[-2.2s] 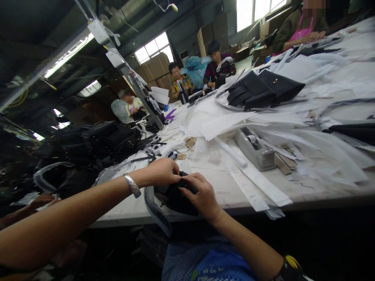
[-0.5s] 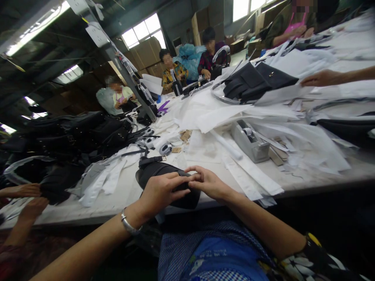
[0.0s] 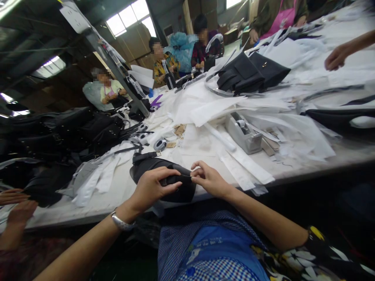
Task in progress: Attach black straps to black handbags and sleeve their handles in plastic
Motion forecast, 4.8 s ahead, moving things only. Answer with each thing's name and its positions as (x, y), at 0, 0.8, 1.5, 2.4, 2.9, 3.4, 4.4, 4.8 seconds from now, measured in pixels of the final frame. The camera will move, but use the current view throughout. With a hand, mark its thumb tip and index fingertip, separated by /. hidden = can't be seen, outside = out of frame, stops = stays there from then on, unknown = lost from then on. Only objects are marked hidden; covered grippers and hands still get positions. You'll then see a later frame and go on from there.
black handbag with gold clasp: (165, 180) (169, 177) (176, 181) (175, 180) (176, 178) (177, 175) (166, 184) (115, 233)
black strap in plastic sleeve: (157, 209) (158, 211) (160, 217) (160, 218) (161, 216) (163, 212) (152, 205) (127, 207)
left hand: (180, 184)/(180, 176) (175, 183)/(174, 175) (174, 184)/(174, 170) (174, 187)/(169, 181) (172, 188)/(170, 180) (172, 186)/(169, 178) (158, 181)/(161, 170) (137, 180)/(143, 170)
right hand: (192, 179)/(193, 171) (206, 180)/(200, 173) (179, 185)/(178, 187) (179, 189)/(175, 186) (178, 190)/(179, 188) (177, 187)/(179, 187) (180, 184)/(179, 182) (144, 193)/(136, 177)

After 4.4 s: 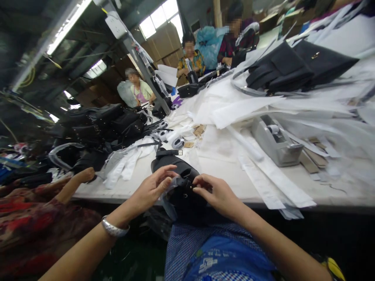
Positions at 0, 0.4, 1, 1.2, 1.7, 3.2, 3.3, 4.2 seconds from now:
black handbag with gold clasp: (183, 189) (136, 233) (99, 233) (99, 233) (99, 233) (176, 176) (174, 178) (165, 184)
black strap in plastic sleeve: (168, 205) (145, 203) (141, 189) (127, 191) (119, 166) hidden hidden (186, 177)
left hand: (174, 182)/(178, 172) (157, 180)/(162, 170) (138, 194)/(149, 196) (116, 186)/(138, 190) (101, 185)/(116, 177) (146, 146)/(149, 138) (140, 148)/(144, 141) (142, 156)/(141, 147)
right hand: (196, 189)/(195, 186) (161, 193)/(155, 175) (160, 157)/(162, 151) (143, 182)/(149, 172) (129, 160)/(98, 112) unknown

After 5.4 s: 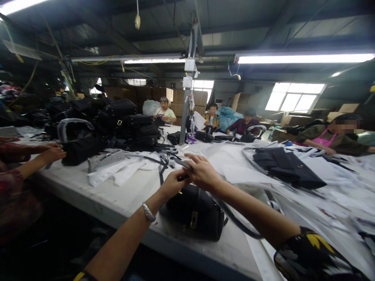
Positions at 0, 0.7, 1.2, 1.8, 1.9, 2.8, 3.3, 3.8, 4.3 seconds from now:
black handbag with gold clasp: (193, 213) (196, 218) (195, 219) (195, 218) (194, 218) (194, 219) (195, 219) (194, 221) (194, 222)
black strap in plastic sleeve: (231, 217) (243, 188) (227, 181) (220, 182) (219, 182) (214, 183) (213, 180) (209, 187) (208, 188)
left hand: (193, 180)/(194, 176) (199, 184)/(199, 175) (202, 189)/(202, 180) (203, 192)/(204, 182) (204, 192)/(205, 181) (203, 188)/(204, 181) (201, 185)/(203, 177) (199, 188)/(201, 176) (199, 190)/(202, 178)
right hand: (183, 169)/(180, 165) (206, 175)/(204, 172) (222, 174)/(220, 174) (220, 178)/(220, 177) (216, 182)/(214, 179) (207, 187)/(205, 183) (210, 178)/(208, 178) (211, 181)/(210, 180) (209, 182)/(208, 181)

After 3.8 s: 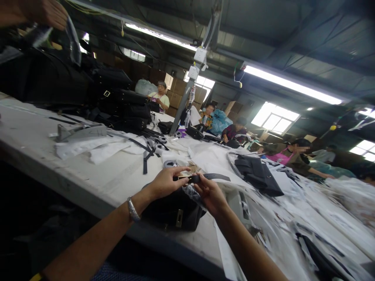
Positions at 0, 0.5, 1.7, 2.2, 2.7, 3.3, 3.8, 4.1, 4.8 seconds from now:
black handbag with gold clasp: (176, 211) (176, 211) (178, 211) (178, 212) (175, 209) (174, 212) (171, 216) (168, 218) (167, 222)
black strap in plastic sleeve: (198, 180) (196, 181) (198, 174) (189, 189) (181, 182) (183, 184) (182, 187) (178, 193) (174, 197)
left hand: (189, 180)/(192, 169) (188, 182)/(192, 171) (178, 177)/(176, 168) (182, 180)/(181, 170) (146, 176)/(143, 171) (109, 179)/(109, 172) (171, 181)/(172, 174) (159, 195)/(160, 184) (162, 196)/(157, 175)
right hand: (201, 175)/(199, 174) (200, 176)/(197, 175) (209, 149)/(210, 158) (182, 171)/(187, 173) (178, 178)/(179, 170) (173, 179)/(166, 168) (170, 172)/(169, 170) (185, 157)/(182, 164) (166, 181)/(176, 187)

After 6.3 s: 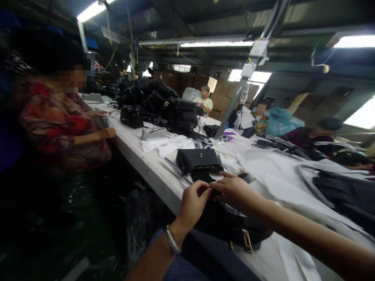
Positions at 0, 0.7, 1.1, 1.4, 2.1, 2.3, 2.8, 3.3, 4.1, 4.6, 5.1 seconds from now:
black handbag with gold clasp: (229, 222) (234, 220) (228, 214) (232, 214) (230, 213) (231, 213) (231, 213) (230, 213) (230, 213) (231, 211) (229, 210)
black strap in plastic sleeve: (226, 205) (228, 199) (230, 185) (245, 191) (242, 188) (242, 187) (245, 186) (244, 184) (245, 183) (246, 185) (246, 179)
left hand: (213, 188)/(211, 189) (180, 197)/(179, 198) (209, 188)/(210, 183) (210, 188)/(211, 183) (210, 189)/(210, 183) (212, 190)/(212, 183) (213, 192)/(212, 186) (212, 192)/(209, 184) (211, 193)/(207, 187) stops
right hand: (216, 195)/(210, 190) (219, 188)/(213, 181) (220, 187)/(216, 185) (209, 199)/(214, 193) (215, 192)/(211, 188) (213, 193)/(213, 187) (213, 193)/(213, 189) (214, 194)/(212, 192) stops

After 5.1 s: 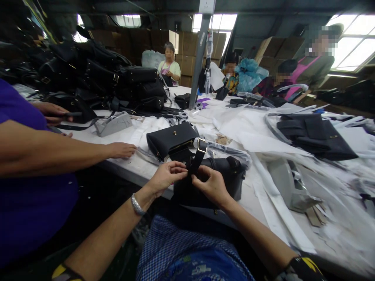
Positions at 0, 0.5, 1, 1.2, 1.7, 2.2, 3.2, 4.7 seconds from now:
black handbag with gold clasp: (210, 184) (209, 183) (212, 184) (211, 184) (216, 187) (227, 192) (219, 203) (220, 184)
black strap in plastic sleeve: (221, 148) (222, 147) (226, 146) (223, 143) (229, 145) (248, 144) (256, 157) (230, 133)
left hand: (189, 175)/(185, 168) (192, 175)/(187, 169) (191, 175)/(189, 163) (193, 176)/(190, 163) (189, 155)/(190, 150) (227, 160)/(223, 152) (231, 172)/(223, 150) (207, 132)/(201, 142)
right hand: (192, 177)/(190, 171) (194, 177)/(191, 171) (195, 177)/(193, 163) (194, 176)/(192, 166) (241, 166)/(235, 162) (267, 139)/(257, 129) (251, 162)/(227, 159) (249, 150)/(243, 148)

